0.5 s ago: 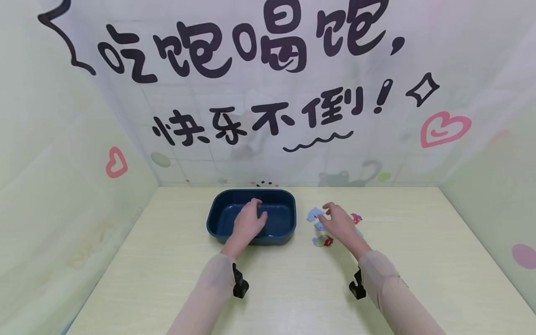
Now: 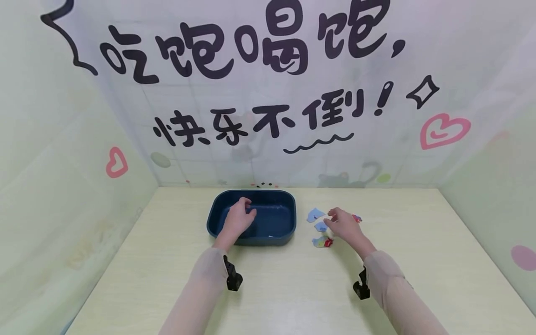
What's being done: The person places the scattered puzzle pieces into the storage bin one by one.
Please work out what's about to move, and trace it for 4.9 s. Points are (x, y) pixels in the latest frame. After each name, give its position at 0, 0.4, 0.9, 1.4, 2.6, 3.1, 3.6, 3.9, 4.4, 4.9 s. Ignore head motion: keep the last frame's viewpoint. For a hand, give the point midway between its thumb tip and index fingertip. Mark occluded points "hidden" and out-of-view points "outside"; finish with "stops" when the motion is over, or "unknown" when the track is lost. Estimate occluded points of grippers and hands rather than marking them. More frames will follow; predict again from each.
left hand: (245, 205) (237, 205) (225, 199) (216, 197) (206, 216) stops
right hand: (317, 217) (325, 221) (336, 225) (339, 227) (341, 234) (342, 234) (341, 235) (340, 236) (342, 237) (345, 233)

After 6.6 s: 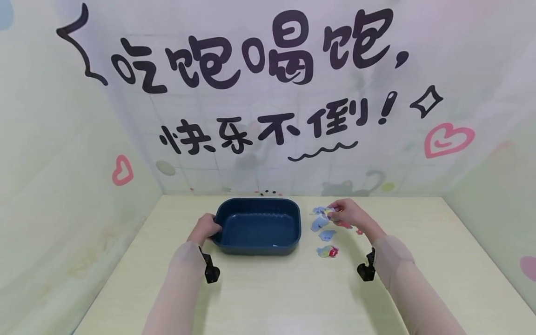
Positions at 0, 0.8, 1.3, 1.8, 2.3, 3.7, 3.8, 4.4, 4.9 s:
blue, white and yellow puzzle piece: (323, 212) (307, 202) (289, 203) (277, 206) (266, 209) (247, 218) stops
right hand: (318, 212) (303, 202) (287, 202) (274, 205) (263, 207) (246, 215) (247, 215) (248, 212) (251, 213)

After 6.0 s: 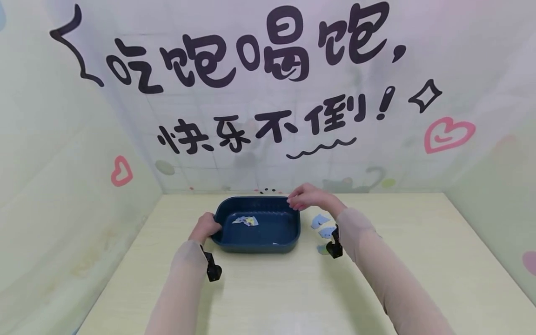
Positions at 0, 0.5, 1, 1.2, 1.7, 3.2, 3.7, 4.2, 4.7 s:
green and red puzzle piece: (322, 248) (322, 248) (322, 248) (322, 248) (322, 248) (327, 240) (326, 228) (321, 220) (313, 212)
right hand: (280, 200) (305, 205) (320, 225) (322, 233) (322, 241) (323, 237) (321, 227) (317, 217) (309, 210)

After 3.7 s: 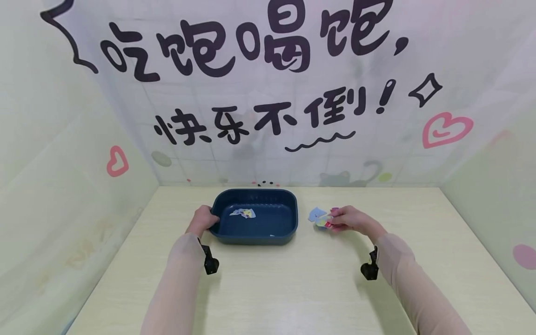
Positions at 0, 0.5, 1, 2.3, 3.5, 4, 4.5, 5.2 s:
green and red puzzle piece: (324, 221) (319, 213) (311, 206) (276, 205) (266, 208) (264, 210) (265, 210) (267, 213)
right hand: (319, 221) (315, 211) (307, 204) (272, 204) (261, 207) (260, 208) (260, 207) (264, 203)

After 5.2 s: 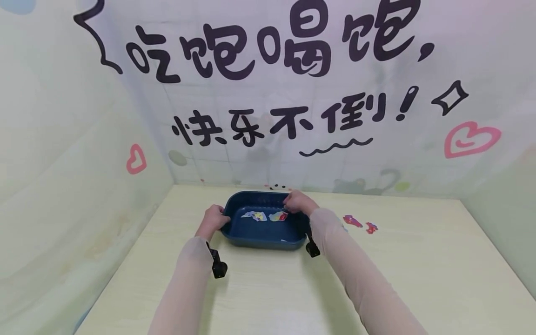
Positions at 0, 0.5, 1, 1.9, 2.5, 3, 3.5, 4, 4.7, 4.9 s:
right hand: (275, 206) (280, 201) (296, 200) (315, 207) (328, 219) (331, 228) (329, 232) (329, 232) (330, 226) (330, 223)

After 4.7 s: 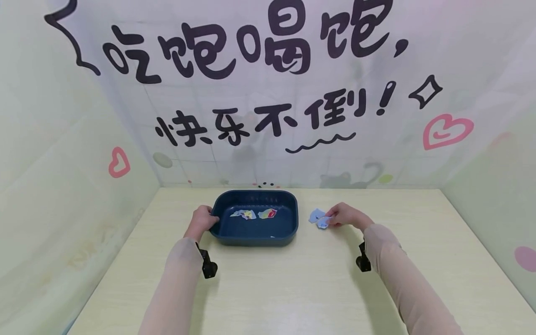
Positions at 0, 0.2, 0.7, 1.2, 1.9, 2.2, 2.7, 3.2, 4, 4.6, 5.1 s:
light blue puzzle piece: (323, 221) (322, 218) (318, 210) (310, 201) (285, 200) (277, 200) (263, 203) (246, 208) (236, 217) (238, 223) (238, 222)
right hand: (318, 221) (317, 218) (313, 208) (303, 200) (279, 197) (271, 198) (257, 201) (241, 206) (233, 214) stops

